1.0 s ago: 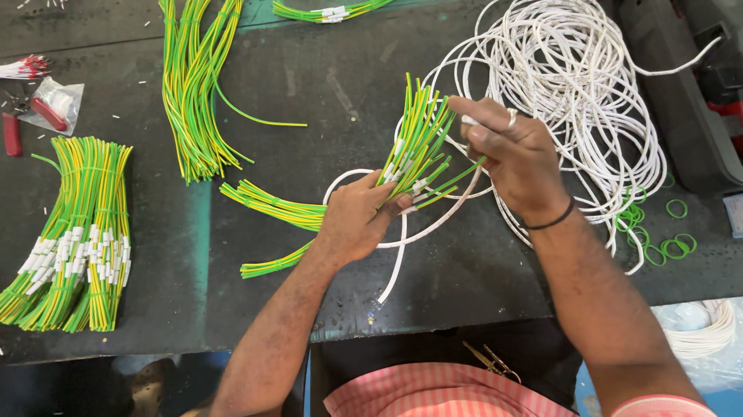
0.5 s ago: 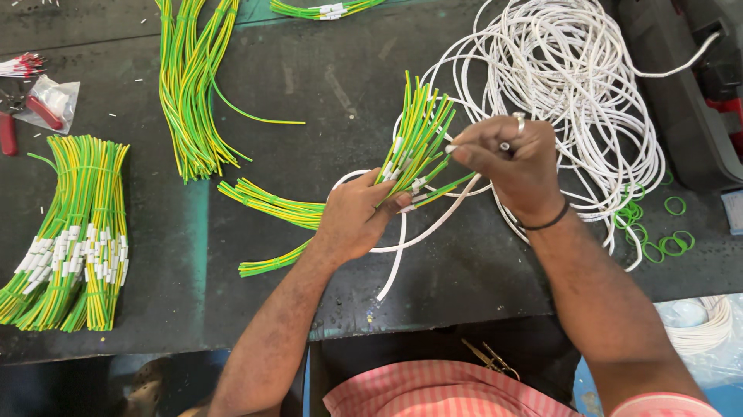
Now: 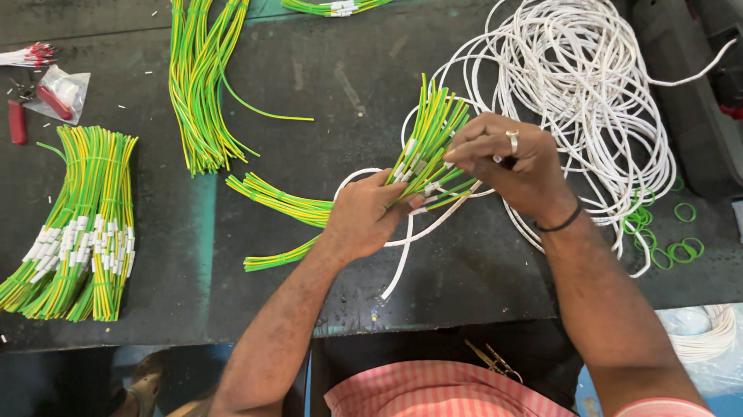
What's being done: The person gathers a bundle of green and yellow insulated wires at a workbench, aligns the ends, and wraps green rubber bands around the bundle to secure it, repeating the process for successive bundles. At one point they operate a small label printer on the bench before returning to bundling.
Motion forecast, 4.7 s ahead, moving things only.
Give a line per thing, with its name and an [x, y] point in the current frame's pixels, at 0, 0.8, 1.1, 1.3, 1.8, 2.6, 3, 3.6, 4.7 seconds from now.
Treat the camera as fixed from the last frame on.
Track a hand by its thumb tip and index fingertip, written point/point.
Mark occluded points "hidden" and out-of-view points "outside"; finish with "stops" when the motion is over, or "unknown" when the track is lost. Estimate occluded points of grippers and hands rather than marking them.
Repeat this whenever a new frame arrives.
right hand: [459, 163]/[454, 158] [451, 167]/[453, 161] [440, 173]/[445, 163] [436, 177]/[450, 166] [435, 184]/[438, 171] [471, 138]/[471, 129] [456, 153]/[448, 140] [464, 145]/[458, 135] [465, 142]/[460, 136]

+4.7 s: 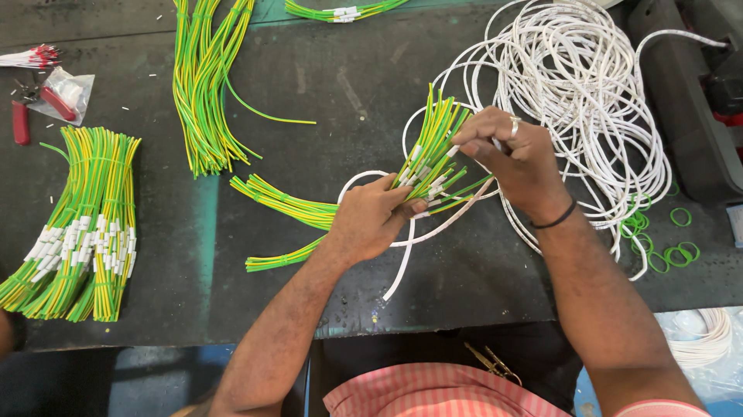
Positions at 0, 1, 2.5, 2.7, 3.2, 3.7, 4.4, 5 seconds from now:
right hand: [465, 147]/[460, 141] [467, 146]/[462, 147] [469, 145]/[461, 148] [468, 149]/[460, 150] [464, 182]/[453, 178] [494, 147]/[480, 125] [470, 143]/[470, 137] [461, 157]/[459, 146]

